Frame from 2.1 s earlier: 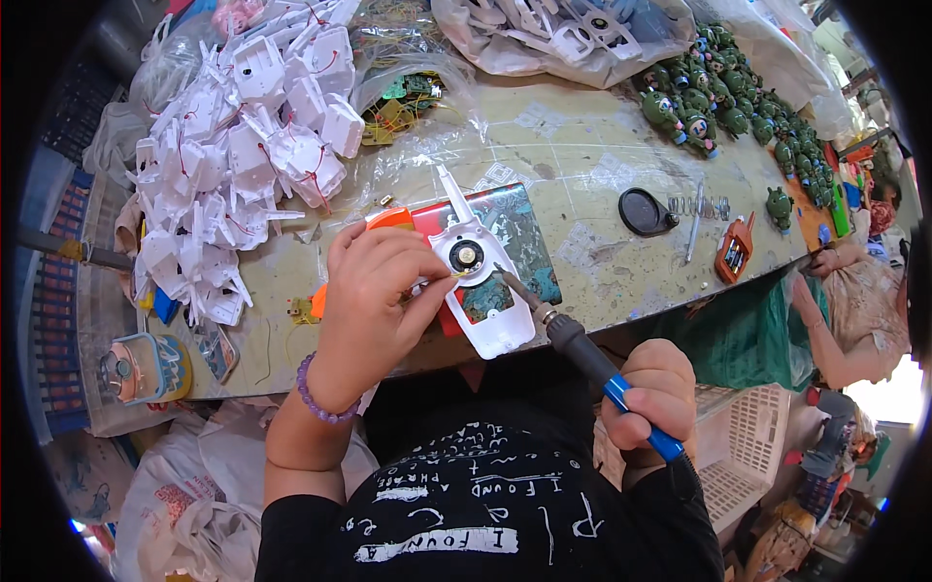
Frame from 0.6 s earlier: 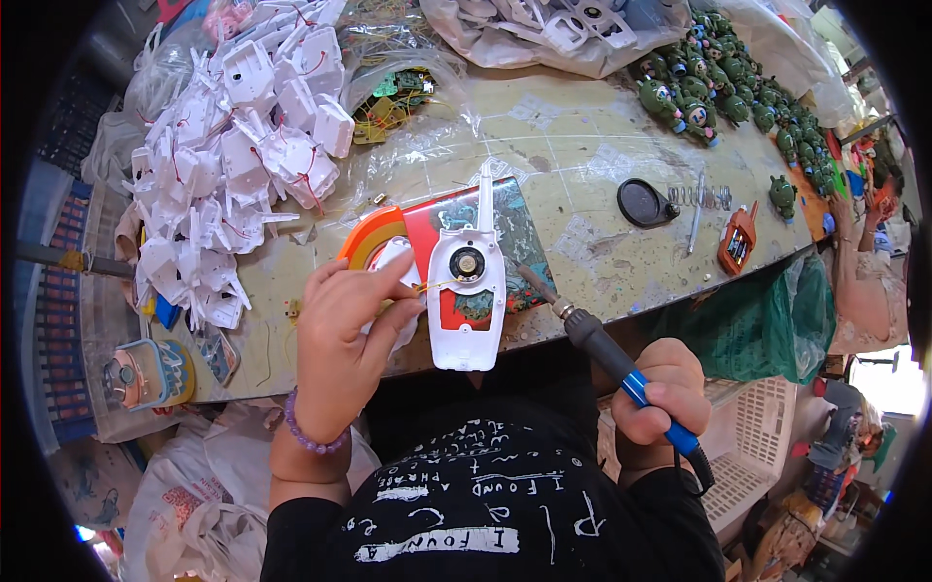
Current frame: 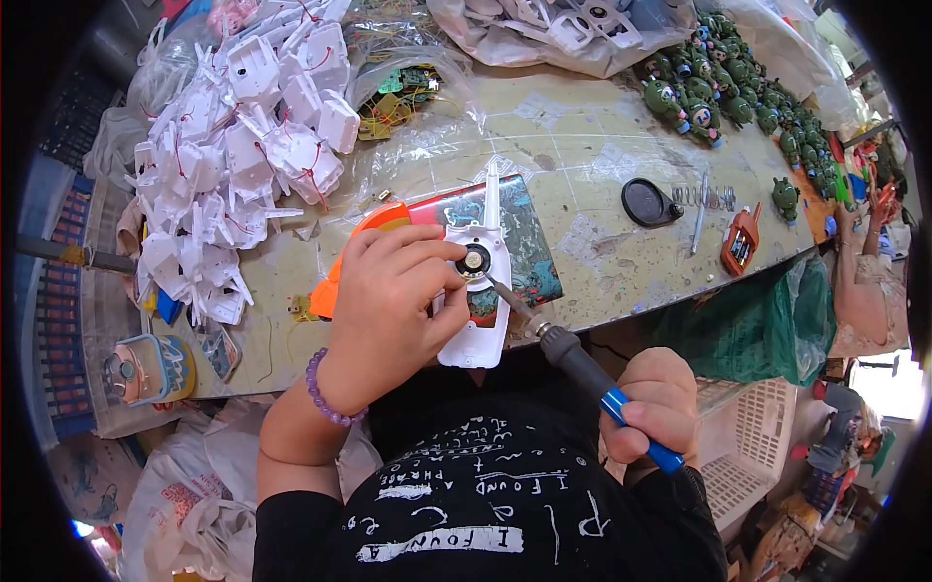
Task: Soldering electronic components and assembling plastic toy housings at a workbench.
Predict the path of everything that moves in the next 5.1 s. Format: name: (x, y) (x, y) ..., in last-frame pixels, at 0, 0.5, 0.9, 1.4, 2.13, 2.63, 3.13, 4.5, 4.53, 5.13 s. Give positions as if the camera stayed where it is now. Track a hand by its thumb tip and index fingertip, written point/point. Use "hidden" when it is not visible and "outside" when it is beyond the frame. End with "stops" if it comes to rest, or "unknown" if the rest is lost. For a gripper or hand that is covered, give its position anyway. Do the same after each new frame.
blue-handled soldering iron: (590, 375) (577, 375) (574, 379) (570, 382) (564, 386) (673, 351) (767, 205) (727, 200) stops
white toy housing assembly with speaker: (476, 287) (477, 286) (479, 286) (480, 288) (478, 288) (486, 285) (474, 287) (390, 272) (391, 277) (400, 296)
left hand: (453, 288)/(449, 288) (450, 286)/(445, 291) (454, 286)/(446, 291) (452, 286)/(447, 289) (449, 287)/(446, 291) (459, 287)/(454, 290) (450, 288)/(447, 277) (377, 308)/(368, 281) (377, 303)/(370, 278) (361, 301)/(353, 297)
right hand: (603, 449)/(632, 410) (576, 442)/(611, 409) (571, 442)/(606, 410) unknown

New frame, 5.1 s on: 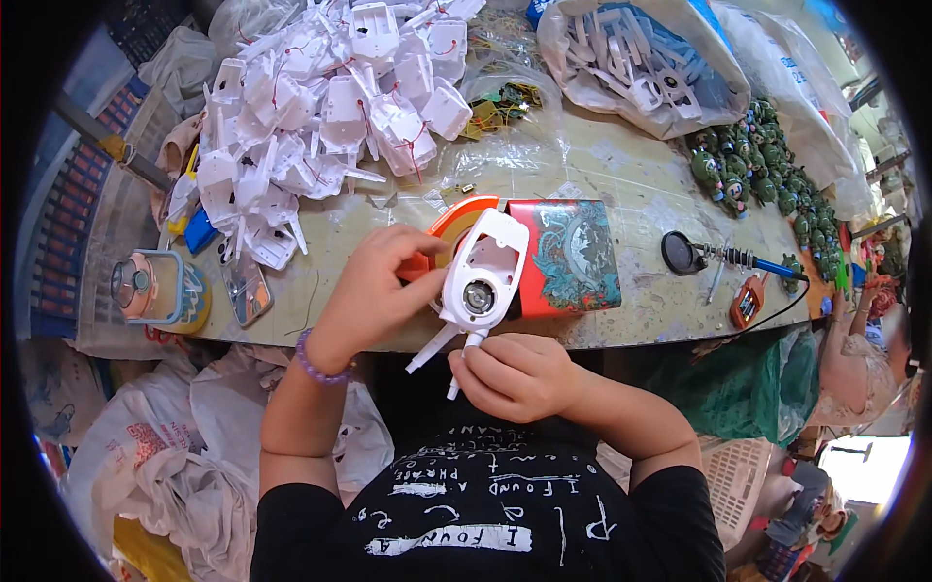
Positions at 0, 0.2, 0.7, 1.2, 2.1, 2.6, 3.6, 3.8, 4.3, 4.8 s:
white toy housing assembly with speaker: (484, 276) (484, 275) (459, 293) (300, 420) hidden hidden hidden hidden hidden hidden
white back housing with red wire: hidden hidden hidden hidden (286, 193) (488, 260) (541, 257) stops
green circuit board with yellow wires: hidden hidden hidden hidden hidden hidden hidden (506, 105) (531, 168) (557, 229)
left hand: (444, 272)/(433, 268) (398, 303)/(400, 308) (455, 351)/(478, 374) (284, 450)/(283, 460) (271, 198)/(276, 186) (436, 272)/(429, 230) (502, 123)/(503, 115) (493, 128)/(493, 121) (514, 166)/(510, 153) (506, 278)/(540, 277)
right hand: (469, 375)/(459, 365) (466, 374)/(454, 361) (458, 430)/(458, 401) (479, 431)/(472, 426) (493, 399)/(492, 389) (500, 396)/(501, 386) (548, 374)/(558, 363) (562, 373)/(573, 360) (595, 309)/(606, 295) (573, 244)/(576, 209)

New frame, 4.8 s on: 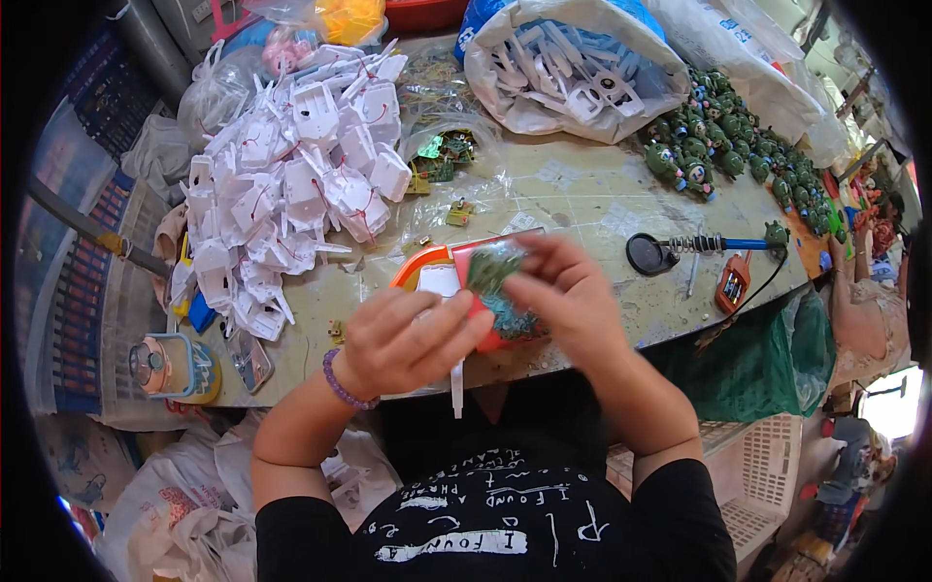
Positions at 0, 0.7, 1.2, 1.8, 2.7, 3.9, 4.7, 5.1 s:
green circuit board with yellow wires: (492, 268) (499, 278) (536, 255) (465, 230) (469, 212) (522, 177) (499, 281) (495, 279)
left hand: (453, 323)/(477, 317) (452, 319)/(466, 303) (475, 330)/(482, 315) (422, 318)/(440, 290) (408, 298)/(416, 274) (422, 255)/(420, 237) (455, 314)/(460, 295) (461, 306)/(461, 298)
right hand: (509, 279)/(509, 244) (498, 274)/(471, 257) (516, 258)/(520, 243) (470, 250)/(466, 236) (478, 215)/(475, 193) (501, 220)/(495, 183) (513, 285)/(513, 260) (491, 317)/(490, 299)

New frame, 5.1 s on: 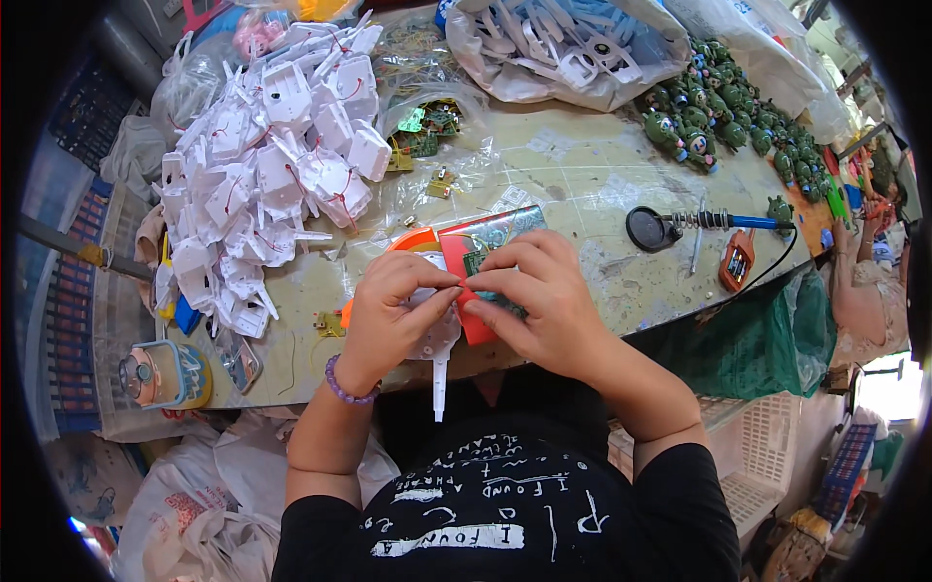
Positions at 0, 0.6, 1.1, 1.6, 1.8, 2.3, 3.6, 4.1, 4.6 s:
blue-handled soldering iron: (724, 221) (724, 221) (724, 221) (724, 218) (743, 222) (628, 382) (550, 386) (561, 387) (613, 359)
left hand: (449, 293)/(448, 285) (452, 306)/(452, 293) (450, 303)/(448, 292) (445, 300)/(444, 288) (442, 304)/(440, 294) (458, 297)/(456, 292) (460, 300)/(460, 295) (461, 302)/(461, 295) (437, 313)/(456, 300)
right hand: (481, 305)/(479, 286) (480, 290)/(475, 274) (522, 271)/(510, 239) (741, 204)/(732, 207) (767, 206)/(755, 222) (639, 438)/(652, 417) (533, 437)/(553, 418) (541, 441)/(562, 422) (616, 417)/(629, 389)

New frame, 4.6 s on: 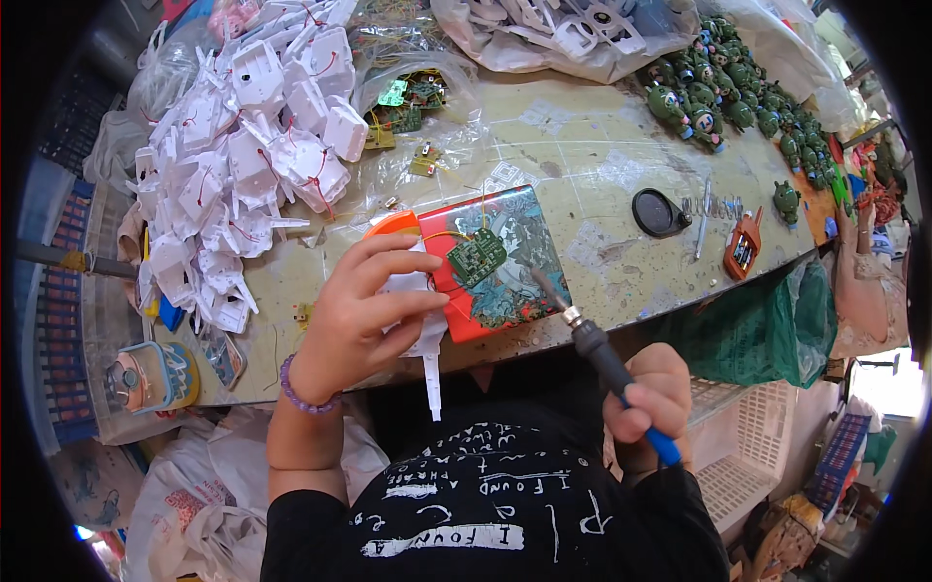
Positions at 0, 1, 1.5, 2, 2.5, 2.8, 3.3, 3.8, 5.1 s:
blue-handled soldering iron: (613, 370) (628, 356) (619, 359) (592, 367) (576, 375) (564, 378) (547, 394) (551, 400) (739, 204)
left hand: (419, 307)/(438, 294) (445, 300)/(436, 296) (433, 287)/(420, 285) (439, 293)/(428, 287) (433, 302)/(424, 293) (434, 304)/(424, 295) (440, 303)/(431, 294) (440, 298)/(431, 289) (406, 338)/(407, 305)
right hand: (613, 426)/(628, 395) (654, 390)/(650, 365) (638, 404)/(640, 373) (581, 409)/(602, 387) (564, 420)/(582, 398) (552, 425)/(572, 407) (537, 445)/(555, 426) (540, 460)/(557, 436) (747, 186)/(740, 197)

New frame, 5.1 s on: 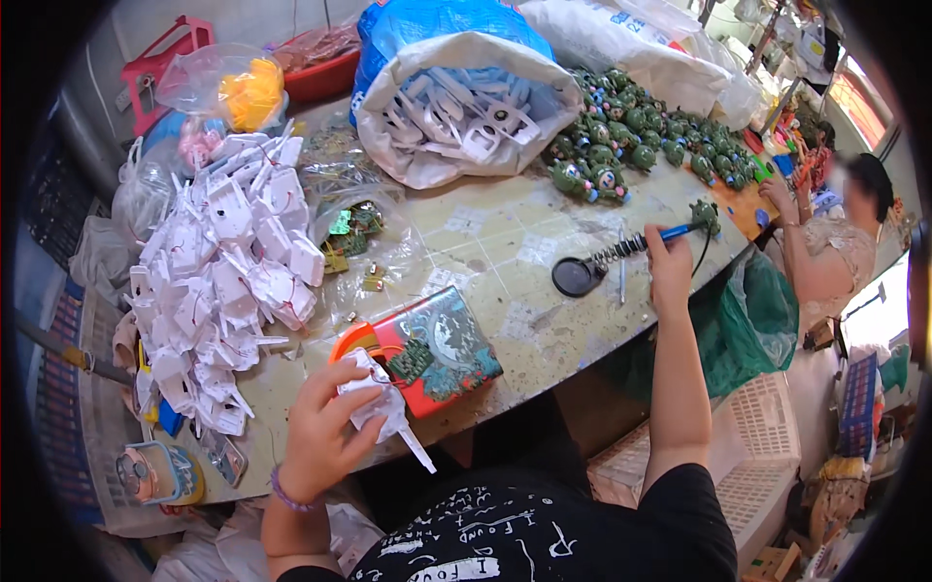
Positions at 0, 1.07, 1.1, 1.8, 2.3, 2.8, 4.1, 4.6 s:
white back housing with red wire: (374, 396) (373, 395) (373, 395) (407, 428) (377, 400) (382, 394) (375, 404) (378, 403)
green circuit board with yellow wires: (411, 359) (411, 359) (411, 359) (409, 357) (344, 361) (337, 374) hidden hidden
white front housing with speaker: (495, 128) (497, 201) (493, 212) (512, 304) (437, 353) (406, 365) stops
left hand: (378, 420)/(373, 394) (344, 431)/(326, 407) (353, 427)/(339, 400) (413, 378)/(394, 341) (348, 381)/(323, 333) (345, 391)/(322, 347) (357, 370)/(357, 348) (364, 371)/(360, 351)
right hand: (651, 222)/(649, 234) (483, 219)/(496, 177) (486, 232)/(499, 190) (534, 320)/(539, 299) (431, 313)/(409, 321) (366, 346)/(352, 334) (377, 359)/(364, 349) (375, 349)/(368, 342)

